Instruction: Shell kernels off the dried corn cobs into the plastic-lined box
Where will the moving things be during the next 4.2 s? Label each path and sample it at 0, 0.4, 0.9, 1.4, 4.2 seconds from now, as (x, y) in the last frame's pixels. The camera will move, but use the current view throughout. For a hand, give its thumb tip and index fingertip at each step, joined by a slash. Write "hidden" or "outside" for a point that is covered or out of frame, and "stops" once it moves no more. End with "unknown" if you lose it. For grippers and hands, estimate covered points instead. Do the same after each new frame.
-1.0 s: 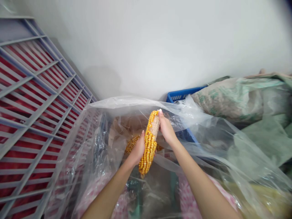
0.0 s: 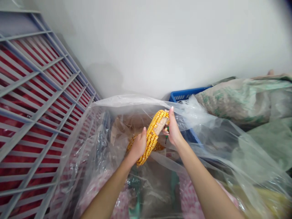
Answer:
right hand: (170, 109)/(161, 120) (166, 112)/(157, 120) (166, 110)/(161, 121) (171, 109)/(160, 121) (167, 109)/(166, 125)

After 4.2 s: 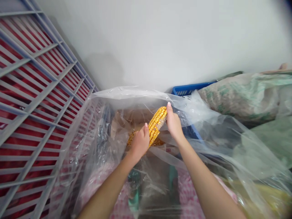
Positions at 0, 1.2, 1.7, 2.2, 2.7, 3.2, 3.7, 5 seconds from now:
dried yellow corn cob: (153, 128) (152, 127) (152, 125) (149, 125) (151, 124) (155, 127) (152, 125) (147, 129)
left hand: (146, 125)/(151, 134) (147, 125)/(148, 131) (146, 125)/(147, 130) (144, 123)/(147, 129) (146, 124)/(148, 129) (150, 128)/(149, 134) (148, 126)/(147, 131) (141, 120)/(148, 125)
right hand: (169, 104)/(167, 120) (166, 106)/(160, 116) (170, 103)/(163, 117) (164, 109)/(157, 113) (165, 109)/(155, 114) (159, 109)/(160, 116) (166, 106)/(161, 113) (149, 117)/(149, 122)

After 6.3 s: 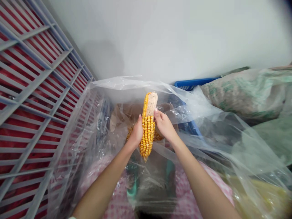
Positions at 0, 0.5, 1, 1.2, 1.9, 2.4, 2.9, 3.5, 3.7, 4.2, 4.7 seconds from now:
right hand: (154, 110)/(153, 120) (150, 113)/(150, 124) (158, 108)/(153, 123) (158, 108)/(152, 118) (147, 116)/(155, 128) (151, 113)/(152, 123) (155, 110)/(152, 122) (159, 107)/(154, 121) (153, 111)/(154, 123) (155, 111)/(155, 124) (158, 108)/(151, 122)

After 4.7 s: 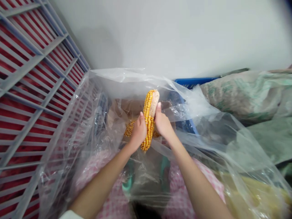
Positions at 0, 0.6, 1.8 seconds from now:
dried yellow corn cob: (149, 120) (152, 126) (153, 124)

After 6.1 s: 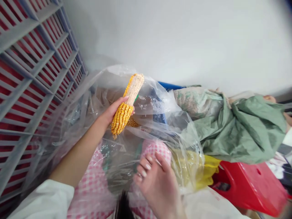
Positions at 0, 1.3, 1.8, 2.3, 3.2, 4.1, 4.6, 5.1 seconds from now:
dried yellow corn cob: (127, 105) (125, 107) (124, 108) (124, 109) (124, 109) (130, 115) (131, 113) (138, 120)
small green tool: (137, 98) hidden hidden hidden hidden (141, 103) (147, 104) (147, 105)
left hand: (128, 98)/(134, 103) (128, 97)/(132, 104) (126, 96)/(130, 105) (128, 97)/(131, 105) (128, 98)/(131, 104) (132, 103)/(137, 109) (132, 100)/(137, 109) (143, 108)/(145, 112)

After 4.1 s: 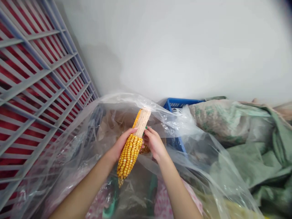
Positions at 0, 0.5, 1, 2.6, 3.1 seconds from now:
dried yellow corn cob: (133, 145) (135, 141) (144, 153) stops
small green tool: (146, 128) (154, 131) (154, 131) hidden hidden
left hand: (137, 130)/(142, 137) (136, 125)/(143, 135) (148, 137)/(153, 140) (142, 140)/(146, 147) (142, 138)/(147, 147)
right hand: (143, 128)/(141, 128) (150, 126)/(148, 129) (146, 126)/(145, 127) unknown

